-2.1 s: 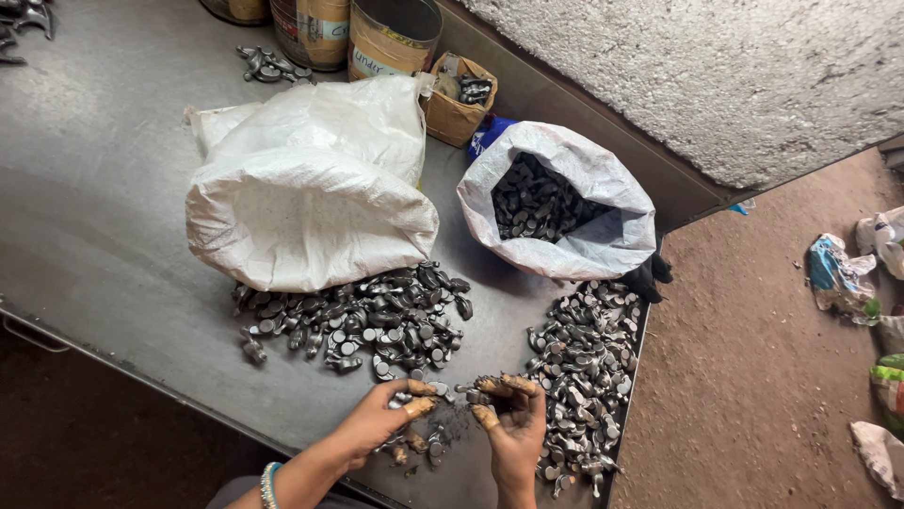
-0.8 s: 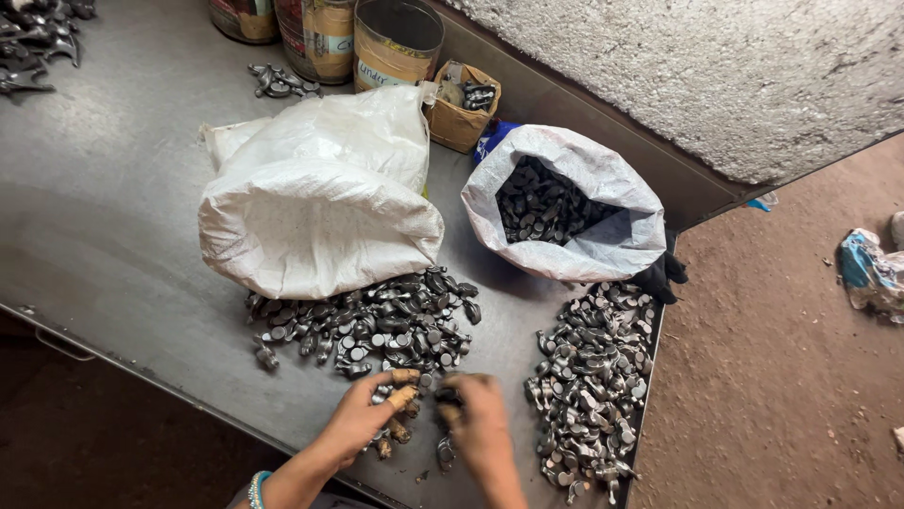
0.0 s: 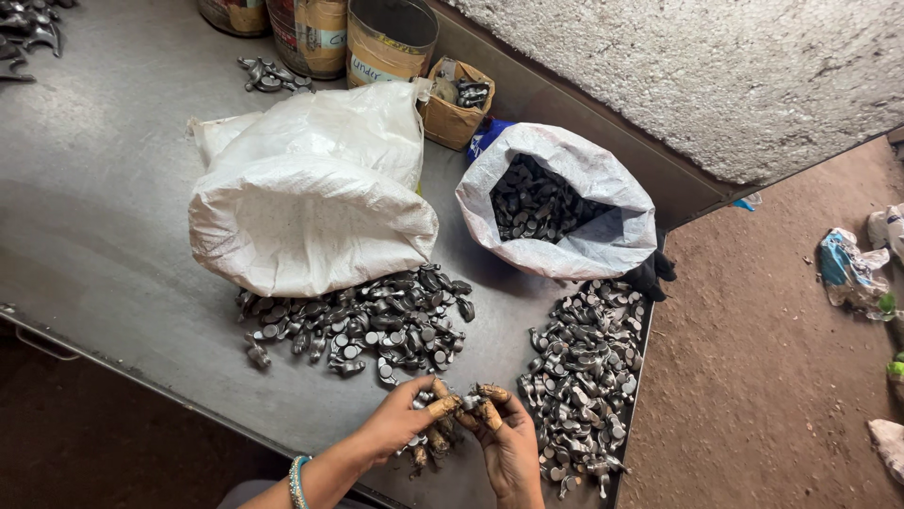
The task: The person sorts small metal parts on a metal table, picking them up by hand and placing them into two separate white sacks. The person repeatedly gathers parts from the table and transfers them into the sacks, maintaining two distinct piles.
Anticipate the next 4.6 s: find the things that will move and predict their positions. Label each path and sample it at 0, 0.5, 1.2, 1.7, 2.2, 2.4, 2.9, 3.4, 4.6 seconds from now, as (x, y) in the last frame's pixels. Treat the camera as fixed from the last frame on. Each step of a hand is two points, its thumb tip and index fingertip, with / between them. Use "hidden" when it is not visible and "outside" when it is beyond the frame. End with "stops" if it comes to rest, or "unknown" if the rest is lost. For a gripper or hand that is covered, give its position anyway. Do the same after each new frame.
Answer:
handful of small metal parts: (425, 431) (398, 429) (381, 395) (411, 409) (412, 429) (389, 418) (394, 427) (396, 428) (428, 407)
small metal part: (472, 403) (580, 397) hidden hidden hidden hidden hidden hidden hidden
small metal part: hidden hidden (479, 395) (509, 418) hidden hidden hidden hidden hidden
small metal part: hidden hidden hidden hidden (438, 377) (432, 377) (480, 399) (491, 399) (592, 413)
left hand: (448, 405)/(447, 402) (414, 394)/(421, 395) (399, 390)/(391, 361) (430, 402)/(432, 373) (414, 384)/(434, 392) (402, 376)/(416, 381) (405, 384)/(418, 392) (406, 388)/(420, 394) (439, 358)/(457, 379)
right hand: (490, 405)/(489, 392) (569, 393)/(583, 392) (497, 395)/(484, 375) (521, 422)/(520, 400) (463, 400)/(459, 380) (457, 392)/(442, 364) (486, 410)/(504, 385) (513, 404)/(504, 390) (582, 411)/(596, 397)

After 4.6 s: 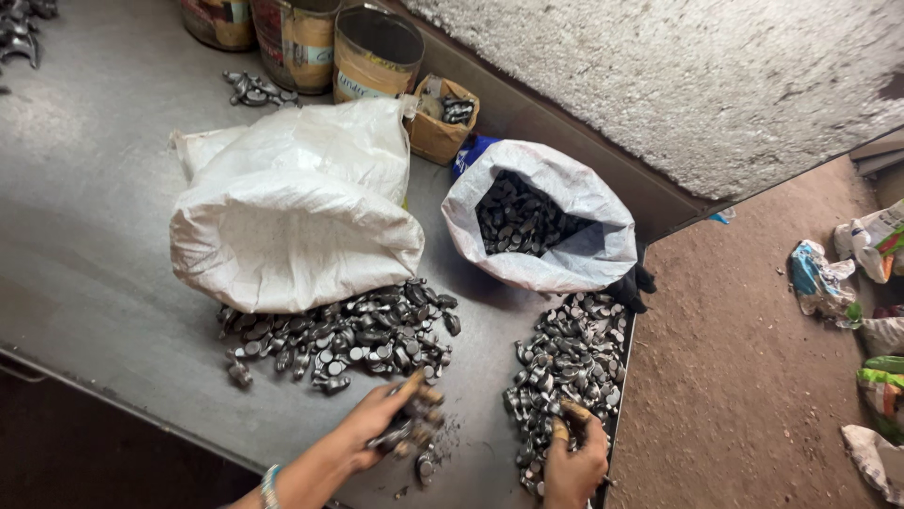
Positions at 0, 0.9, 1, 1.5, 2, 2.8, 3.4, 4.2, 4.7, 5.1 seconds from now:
pile of small metal parts: (353, 334) (353, 334) (353, 334) (353, 334) (365, 337) (401, 337) (392, 333) stops
handful of small metal parts: (408, 421) (400, 361) hidden hidden hidden hidden hidden hidden hidden hidden
small metal part: (425, 465) (429, 461) (428, 462) (479, 445) (479, 443) (489, 446) hidden hidden hidden hidden
small metal part: hidden hidden hidden hidden hidden hidden (452, 379) (452, 430) (438, 430) (438, 430)
left hand: (420, 373)/(437, 393) (427, 367)/(421, 348) (413, 388)/(409, 365) (280, 414)/(222, 334) (305, 411)/(276, 325) (381, 394)/(356, 333) (392, 400)/(402, 409) (435, 452)/(425, 420) (420, 436)/(416, 421) (417, 428)/(415, 422)
right hand: (560, 422)/(574, 409) (406, 477)/(438, 437) (406, 472)/(437, 441) (491, 456)/(484, 426) (489, 454)/(489, 422) (511, 447)/(511, 432) (442, 392)/(453, 366) (450, 438)/(462, 416) (442, 444)/(446, 415) (440, 447)/(443, 417)

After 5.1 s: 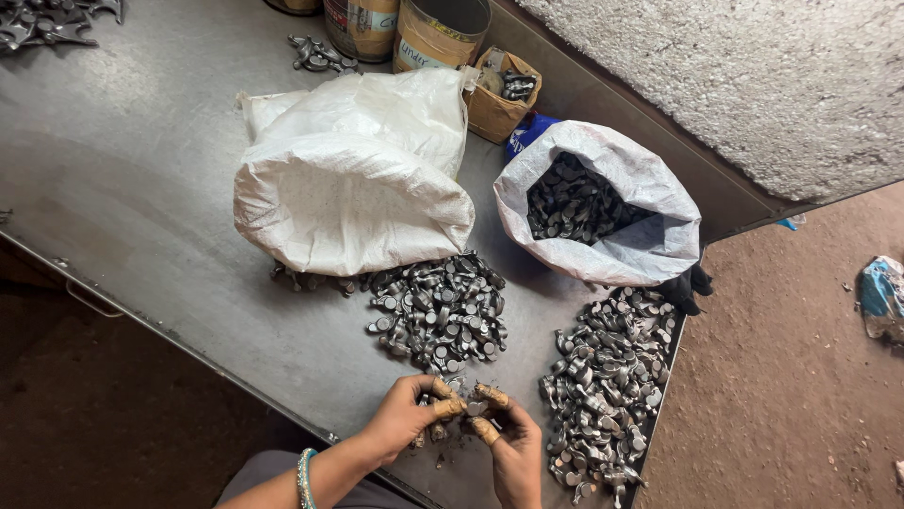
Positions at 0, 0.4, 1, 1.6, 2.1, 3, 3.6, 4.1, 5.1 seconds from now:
handful of small metal parts: (431, 418) (437, 430) (412, 377) (427, 383) (444, 394) (428, 401) (423, 401) (428, 407) (406, 391)
small metal part: (476, 407) (478, 410) (545, 386) hidden hidden hidden hidden hidden hidden
small metal part: hidden hidden hidden (501, 394) (518, 404) hidden hidden hidden hidden
small metal part: hidden hidden hidden hidden hidden (505, 397) (512, 384) (514, 395) (555, 381)
left hand: (456, 402)/(454, 396) (454, 401)/(463, 411) (428, 387)/(435, 350) (430, 396)/(442, 362) (457, 404)/(456, 376) (438, 364)/(447, 383) (433, 367)/(443, 385) (437, 373)/(445, 382) (423, 357)/(434, 371)
right hand: (477, 423)/(482, 395) (493, 411)/(486, 399) (524, 376)/(546, 363) (514, 404)/(507, 380) (532, 411)/(524, 387) (489, 393)/(505, 388) (524, 393)/(519, 376) (529, 404)/(524, 387) (542, 376)/(555, 371)

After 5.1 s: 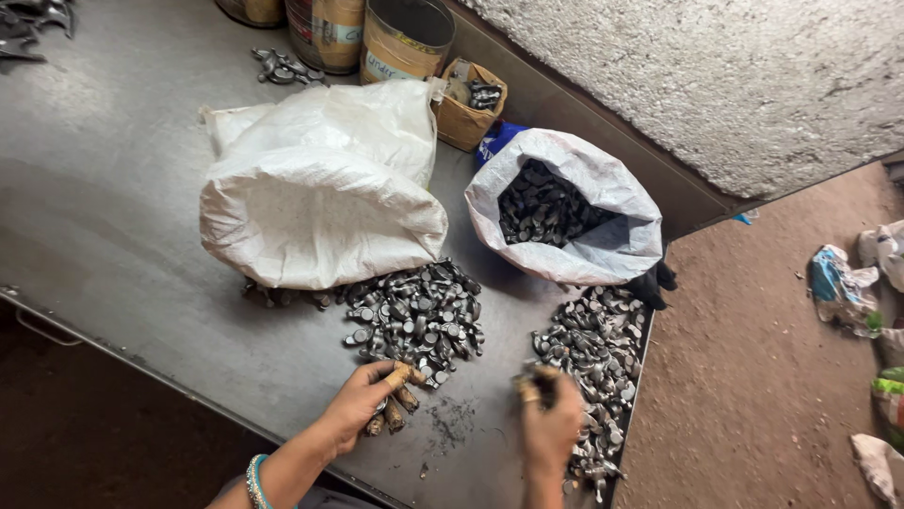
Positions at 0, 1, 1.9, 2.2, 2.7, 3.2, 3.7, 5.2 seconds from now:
handful of small metal parts: (388, 404) (412, 381) (401, 389) (400, 394) (405, 397) (402, 392) (422, 403) (414, 413)
small metal part: hidden (483, 379) (594, 375) hidden hidden hidden hidden hidden
small metal part: hidden hidden hidden (460, 344) (461, 368) hidden hidden hidden
small metal part: hidden hidden hidden hidden hidden (473, 318) (467, 375) hidden
left hand: (404, 369)/(416, 382) (430, 376)/(421, 351) (419, 376)/(419, 362) (414, 373)/(419, 368) (410, 363)/(429, 371) (402, 359)/(424, 368) (441, 382)/(441, 383) (423, 383)/(433, 381)
right hand: (523, 381)/(536, 374) (482, 393)/(502, 365) (569, 362)/(590, 358) (446, 356)/(463, 333) (473, 377)/(473, 361) (462, 319)/(467, 303) (480, 375)/(481, 361) (471, 402)/(495, 383)

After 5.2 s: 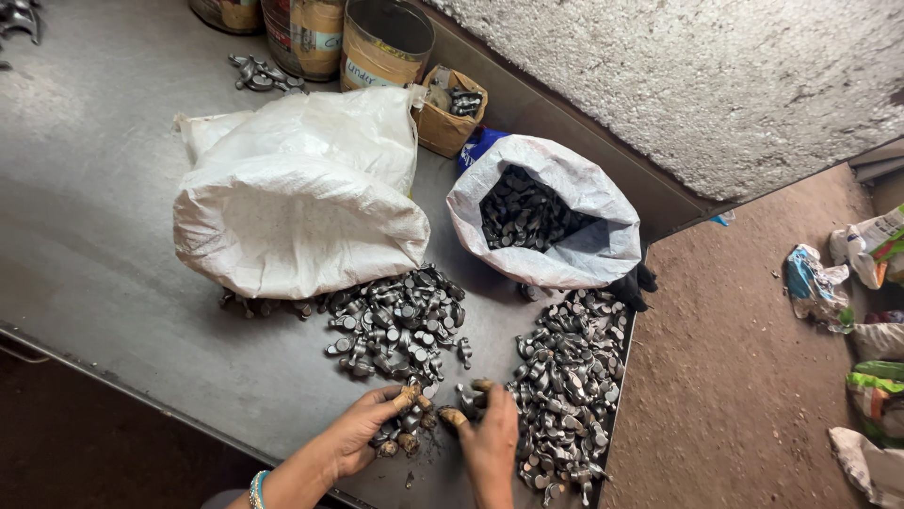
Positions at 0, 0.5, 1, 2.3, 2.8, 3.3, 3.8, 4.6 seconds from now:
small metal part: (468, 402) (486, 410) hidden hidden hidden hidden hidden hidden
small metal part: hidden hidden hidden (444, 369) (473, 388) (476, 396) (507, 357) hidden
right hand: (458, 413)/(482, 392) (497, 413)/(493, 404) (459, 417)/(449, 399) (428, 377)/(448, 355) (483, 402)/(498, 394) (496, 397)/(505, 394) (492, 357)/(505, 342) (466, 399)/(470, 384)

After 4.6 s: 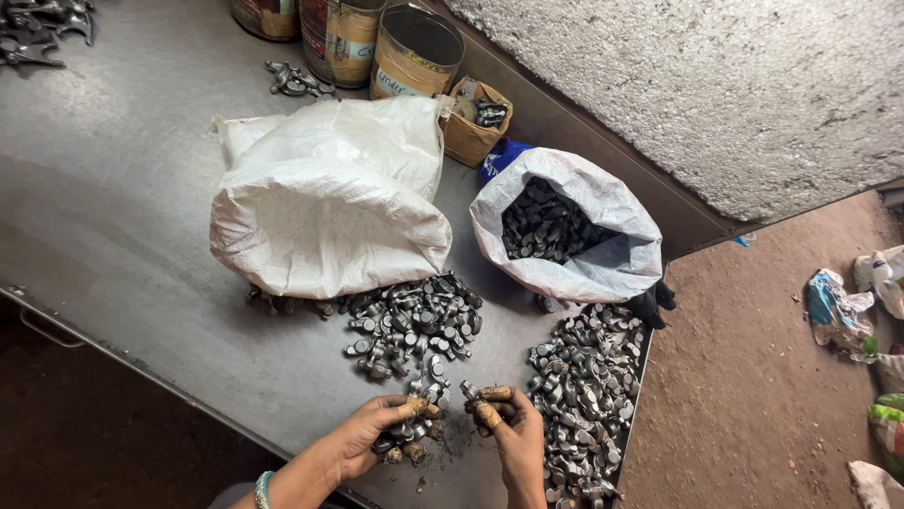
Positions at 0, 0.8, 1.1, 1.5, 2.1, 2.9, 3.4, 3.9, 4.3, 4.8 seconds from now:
handful of small metal parts: (405, 433) (408, 433) (399, 430) (411, 434) (414, 438) (380, 406) (394, 415) (398, 418) (437, 386) (512, 273)
small metal part: hidden (473, 363) (470, 356) (480, 393) (468, 416) hidden hidden hidden hidden hidden
small metal part: hidden hidden hidden hidden hidden (446, 419) (457, 422) (499, 431) (518, 419) (567, 376)
left hand: (416, 405)/(427, 406) (418, 406)/(431, 409) (411, 399)/(422, 405) (423, 406)/(436, 410) (425, 408)/(437, 413) (381, 377)/(401, 379) (396, 389)/(416, 389) (400, 390)/(419, 393) (444, 348)/(465, 358) (539, 291)/(524, 266)
right hand: (481, 409)/(485, 395) (468, 371)/(482, 349) (470, 364)/(479, 351) (497, 403)/(492, 388) (487, 413)/(477, 404) (437, 433)/(451, 406) (451, 427)/(465, 414) (509, 425)/(502, 417) (538, 417)/(528, 405) (554, 367)/(561, 357)

